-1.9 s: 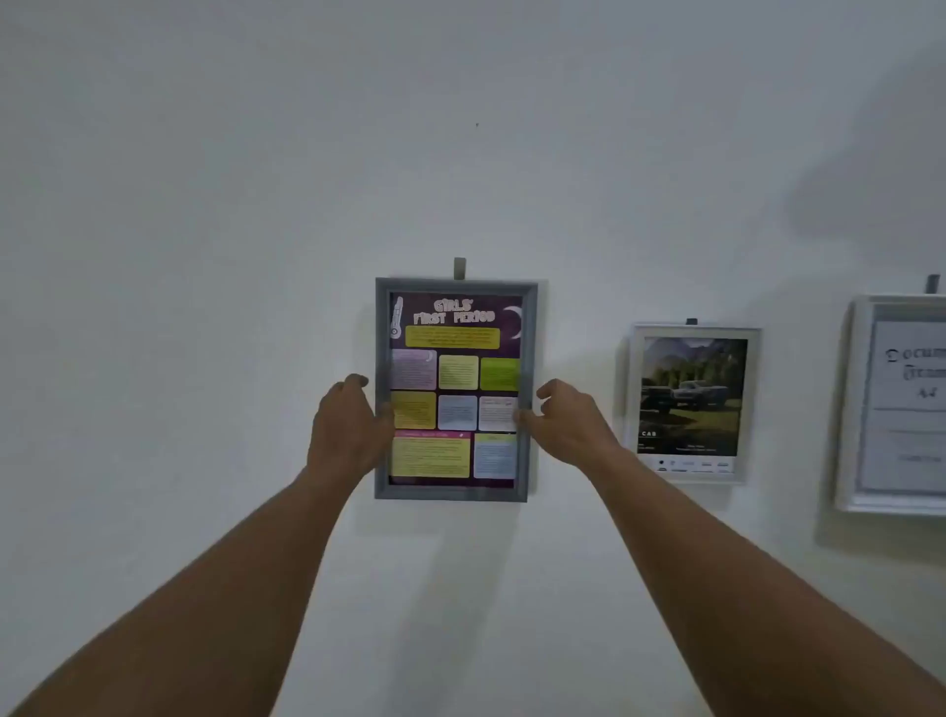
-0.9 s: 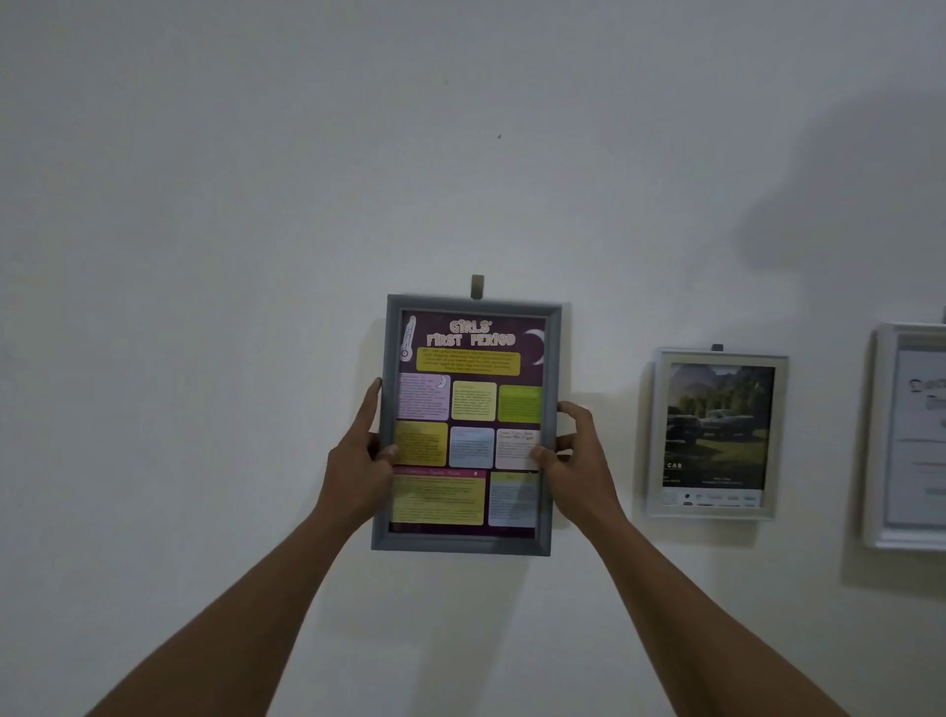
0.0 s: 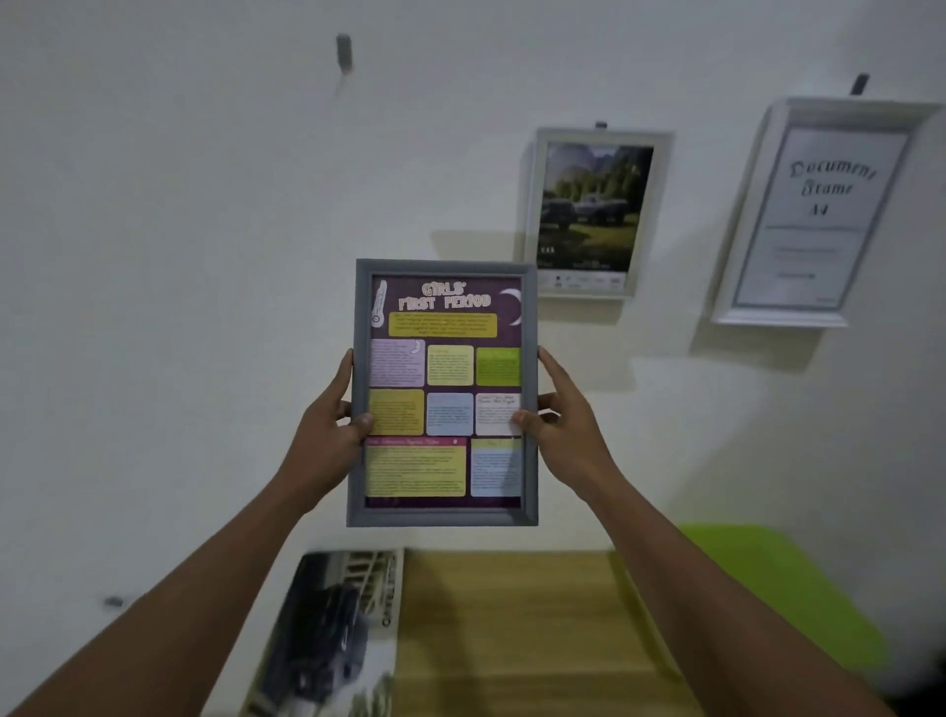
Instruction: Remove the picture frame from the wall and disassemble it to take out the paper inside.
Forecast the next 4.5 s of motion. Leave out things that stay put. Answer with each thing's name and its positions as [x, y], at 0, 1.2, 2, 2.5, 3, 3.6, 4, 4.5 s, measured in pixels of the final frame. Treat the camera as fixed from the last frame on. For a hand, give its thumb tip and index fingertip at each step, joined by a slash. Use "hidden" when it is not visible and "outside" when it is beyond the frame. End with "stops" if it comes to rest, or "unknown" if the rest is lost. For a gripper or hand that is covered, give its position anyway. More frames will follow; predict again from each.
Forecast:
gray picture frame: [443, 392] [504, 598] [532, 657] [521, 677] stops
stained brown backing board: hidden hidden [533, 657] [521, 676] [516, 680] [516, 675] stops
purple magazine page: [443, 392] [504, 601] hidden hidden hidden hidden hidden hidden
left hand: [375, 406]/[352, 344] [472, 622]/[466, 565] [479, 666]/[444, 623] [480, 687]/[456, 623] [479, 686]/[459, 641] outside/[443, 702] outside/[443, 701] outside/[448, 701]
right hand: [518, 406]/[539, 346] [502, 545]/[504, 543] [585, 612]/[585, 562] [578, 641]/[574, 595] [575, 654]/[562, 644] [544, 636]/[549, 600] [540, 629]/[549, 595] [557, 628]/[546, 588]

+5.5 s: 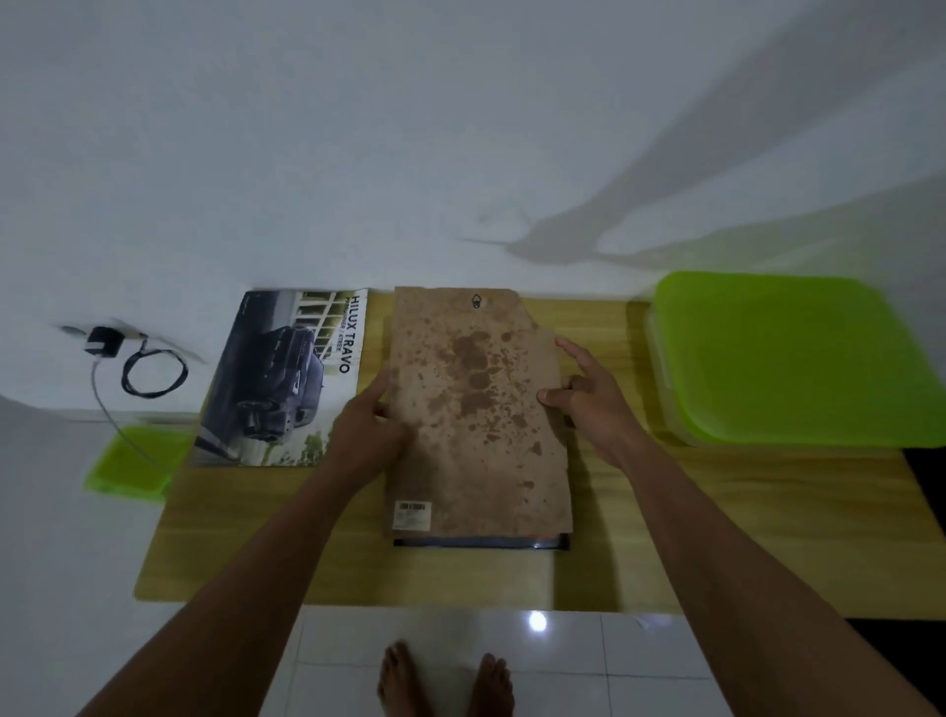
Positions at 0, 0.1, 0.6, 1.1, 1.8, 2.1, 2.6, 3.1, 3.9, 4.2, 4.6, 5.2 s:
stained brown backing board: [477, 411] [483, 408] [651, 400] [751, 381] [765, 372] [755, 370] stops
purple magazine page: hidden hidden [479, 440] [479, 440] [479, 440] [479, 440] [479, 440] [478, 437] [472, 428] [473, 418] [467, 422] [469, 379]
left hand: [409, 430]/[397, 357] [418, 427]/[398, 344] [584, 385]/[568, 311] [713, 376]/[676, 321] [717, 370]/[689, 330] [648, 377]/[623, 346] [448, 443]/[442, 434] [413, 449]/[411, 455] [401, 441]/[407, 433] [400, 434]/[401, 429] [394, 431]/[396, 418] [407, 378]/[412, 354]
right hand: [543, 393]/[555, 338] [549, 394]/[566, 339] [717, 391]/[738, 358] [803, 375]/[818, 344] [823, 368]/[815, 356] [765, 357]/[754, 353] [539, 435]/[546, 429] [524, 451]/[542, 433] [528, 442]/[540, 424] [515, 431]/[537, 418] [533, 423]/[537, 411] [540, 347]/[543, 352]

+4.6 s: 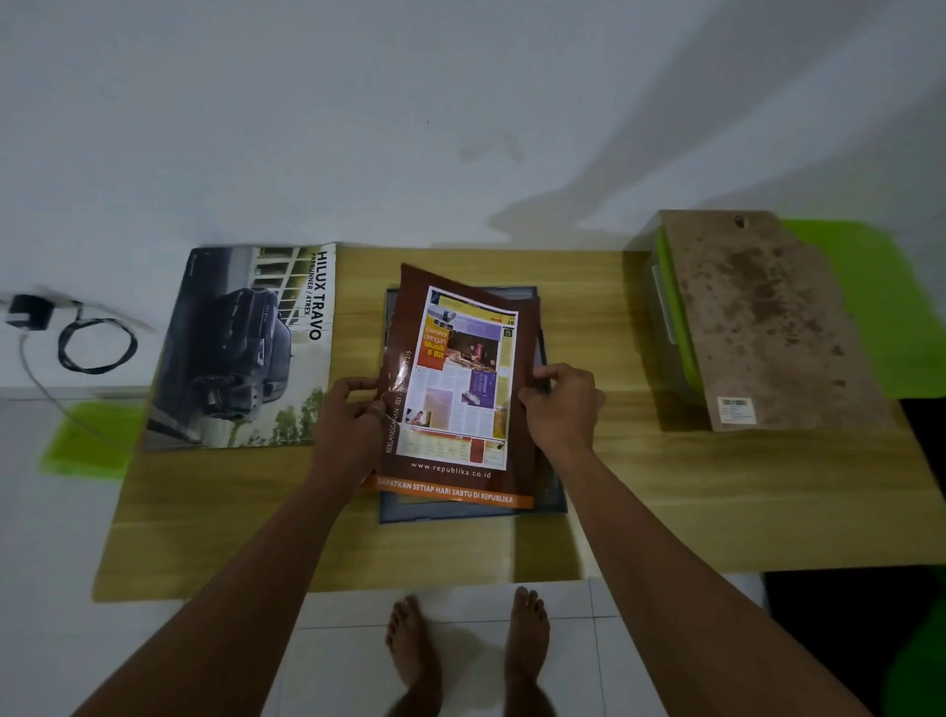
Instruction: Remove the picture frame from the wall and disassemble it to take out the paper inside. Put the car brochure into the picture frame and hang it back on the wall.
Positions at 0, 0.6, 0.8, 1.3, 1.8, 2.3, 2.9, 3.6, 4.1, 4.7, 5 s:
purple magazine page: [458, 389] [463, 342] [500, 324] [555, 406] [588, 513] [655, 544] [654, 519] [662, 514] [673, 503] stops
left hand: [377, 402]/[378, 387] [391, 345]/[395, 315] [465, 365]/[484, 329] [481, 399]/[452, 330] [527, 499]/[515, 423] [614, 533]/[616, 467] [644, 535]/[620, 467] [648, 508]/[619, 456] [436, 447]/[395, 419] [210, 373]/[193, 365] [219, 372]/[185, 351]
right hand: [530, 386]/[533, 373] [543, 303]/[546, 309] [480, 253]/[488, 289] [648, 352]/[655, 303] [681, 487]/[687, 439] [740, 511]/[727, 462] [706, 514]/[709, 461] [711, 493]/[710, 455] [509, 419]/[514, 394] [293, 350]/[319, 342] [293, 345]/[323, 335]

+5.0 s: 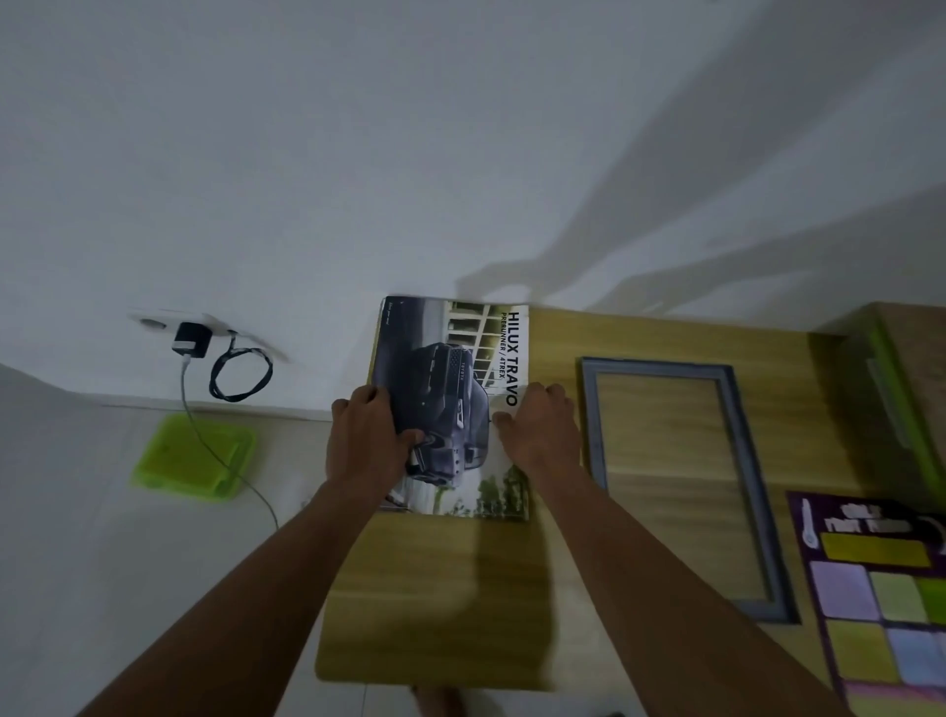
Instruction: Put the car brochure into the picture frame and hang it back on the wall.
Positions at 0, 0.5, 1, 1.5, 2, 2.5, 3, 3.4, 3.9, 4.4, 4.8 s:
Hilux Travo car brochure: [448, 407] [442, 406] [444, 392] [511, 345] [716, 437] [710, 497] [688, 492] [686, 488] [686, 487] [680, 482] [693, 486]
left hand: [424, 433]/[388, 407] [394, 421]/[381, 372] [371, 382]/[369, 376] [471, 357]/[475, 293] [679, 413]/[638, 339] [640, 477]/[605, 409] [631, 477]/[605, 430] [669, 502]/[643, 434] [675, 492]/[637, 427] [652, 491]/[631, 424] [667, 494]/[641, 423]
right hand: [501, 411]/[523, 401] [517, 398]/[518, 389] [526, 391]/[526, 380] [563, 287]/[555, 325] [839, 376]/[817, 354] [786, 452]/[798, 425] [745, 463]/[748, 435] [725, 486]/[735, 425] [724, 479]/[731, 423] [716, 502]/[722, 431] [731, 497]/[738, 435]

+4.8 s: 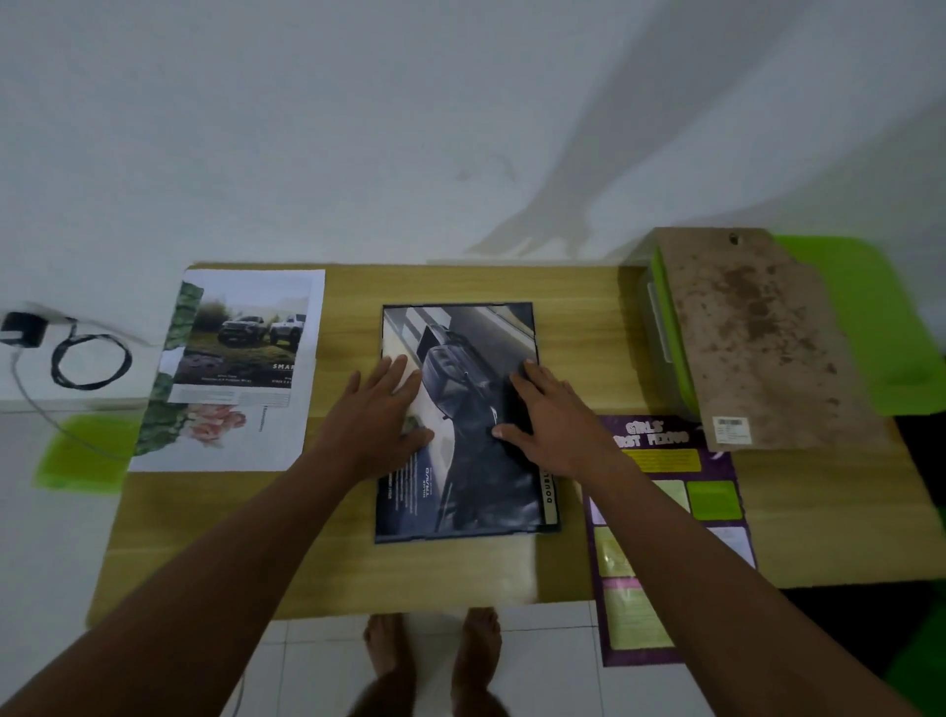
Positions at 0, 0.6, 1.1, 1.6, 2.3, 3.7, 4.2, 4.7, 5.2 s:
stained brown backing board: [760, 337] [760, 337] [724, 344] [710, 352] [479, 385] [457, 421] stops
left hand: [433, 427]/[417, 365] [681, 352]/[650, 323] [728, 349]/[699, 316] [709, 368]/[654, 303] [423, 425]/[393, 363] [435, 466]/[402, 399] [426, 470]/[418, 402] [442, 578]/[428, 440] [433, 555]/[431, 452]
right hand: [494, 424]/[515, 368] [742, 369]/[765, 339] [819, 360]/[841, 347] [811, 371]/[826, 319] [545, 426]/[567, 367] [527, 452]/[526, 399] [496, 489]/[516, 391] [495, 499]/[495, 425] [496, 551]/[496, 435]

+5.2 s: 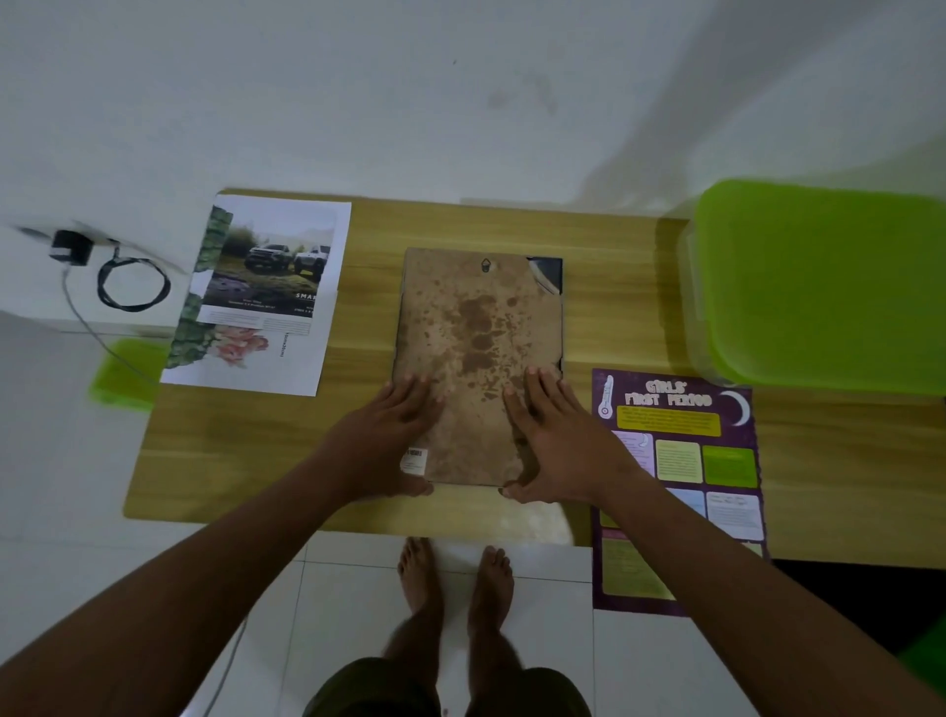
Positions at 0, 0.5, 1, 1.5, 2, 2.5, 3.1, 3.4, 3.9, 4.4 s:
gray picture frame: [479, 367] [479, 367] [479, 367] [479, 367] [474, 364] [476, 330] [538, 246] [512, 307] [455, 33] hidden
stained brown backing board: [477, 367] [472, 365] [475, 363] [475, 360] [474, 364] [476, 329] [551, 250] hidden hidden hidden
Hilux Travo car brochure: hidden hidden hidden hidden hidden hidden hidden [507, 307] outside hidden
left hand: [437, 486]/[444, 389] [435, 384]/[459, 305] [467, 339]/[457, 262] [468, 337]/[457, 273] [436, 356]/[398, 318] [423, 359]/[404, 284] [453, 369]/[485, 228] [602, 440]/[570, 310] unknown
right hand: [498, 489]/[510, 378] [496, 408]/[508, 339] [490, 341]/[514, 262] [492, 337]/[519, 271] [517, 373]/[562, 314] [533, 340]/[556, 292] [503, 177]/[566, 177] [681, 193]/[692, 189] unknown

